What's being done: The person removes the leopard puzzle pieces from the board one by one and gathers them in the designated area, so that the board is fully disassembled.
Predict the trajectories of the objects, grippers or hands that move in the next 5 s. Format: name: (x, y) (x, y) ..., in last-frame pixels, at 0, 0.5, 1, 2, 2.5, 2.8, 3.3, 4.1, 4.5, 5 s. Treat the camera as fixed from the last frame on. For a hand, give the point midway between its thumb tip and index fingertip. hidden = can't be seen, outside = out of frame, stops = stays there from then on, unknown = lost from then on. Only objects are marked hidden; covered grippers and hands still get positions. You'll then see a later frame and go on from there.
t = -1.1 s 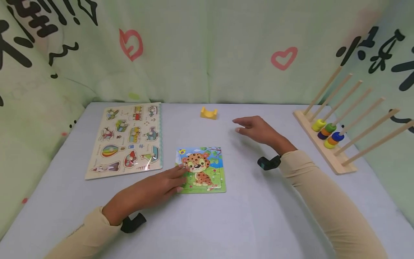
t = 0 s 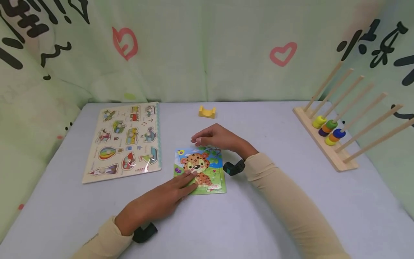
right hand: (201, 140) (191, 138) (186, 141) (183, 145) (184, 147) stops

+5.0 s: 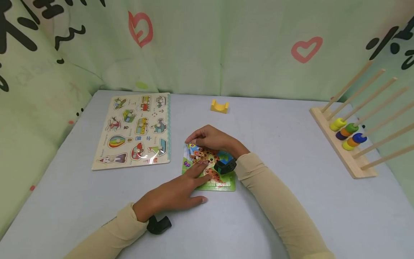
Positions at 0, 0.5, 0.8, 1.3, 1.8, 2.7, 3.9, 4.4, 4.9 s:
jigsaw piece with yellow bird and leopard ear: (194, 149) (196, 147) (194, 150) (200, 148) (203, 144) (227, 137) (251, 132) stops
right hand: (196, 142) (200, 141) (198, 142) (200, 143) (207, 135) (231, 130) (254, 128) stops

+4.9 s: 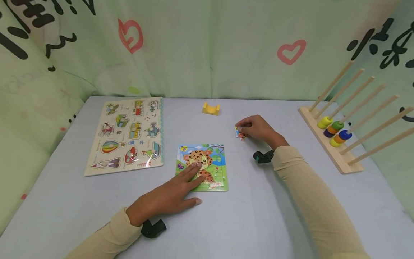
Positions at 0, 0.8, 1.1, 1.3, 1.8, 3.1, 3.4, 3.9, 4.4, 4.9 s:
jigsaw piece with spotted leopard forehead: (201, 153) (201, 153) (201, 153) (201, 153) (201, 153) (201, 153) (199, 154) (199, 153) (201, 150) (206, 141)
right hand: (243, 128) (230, 128) (221, 132) (216, 134) (203, 140) (194, 146) (193, 145) (196, 146) (202, 146) (209, 135)

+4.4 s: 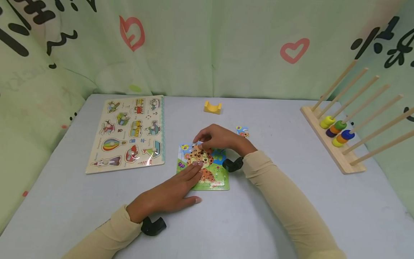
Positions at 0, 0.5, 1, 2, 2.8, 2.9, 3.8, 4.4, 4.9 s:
jigsaw piece with spotted leopard forehead: (202, 149) (208, 140) (225, 135) (258, 131) (263, 133) stops
right hand: (203, 145) (210, 134) (228, 129) (261, 126) (265, 128) (265, 128) (265, 123) (257, 120) (240, 130)

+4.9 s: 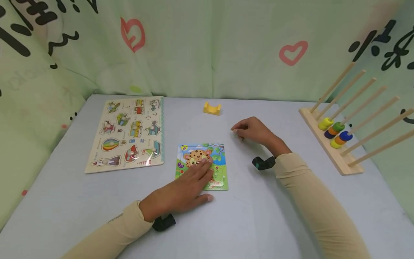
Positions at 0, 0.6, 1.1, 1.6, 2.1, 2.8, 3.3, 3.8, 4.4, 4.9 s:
jigsaw piece with blue sky and green leaves: (216, 152) (216, 152) (216, 152) (217, 151) (216, 151) (216, 151) (223, 148) (237, 144) (263, 138) (279, 135)
right hand: (239, 131) (225, 138) (217, 141) (217, 141) (216, 141) (217, 145) (226, 139) (240, 137) (267, 129) (281, 127)

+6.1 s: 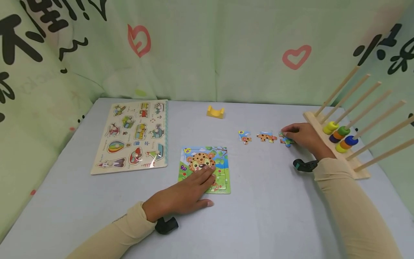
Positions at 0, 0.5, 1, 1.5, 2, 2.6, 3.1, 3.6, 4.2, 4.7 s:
right hand: (287, 132) (285, 131) (282, 127) (271, 125) (252, 130) (215, 144) (201, 150) (196, 154) (192, 156) (193, 160)

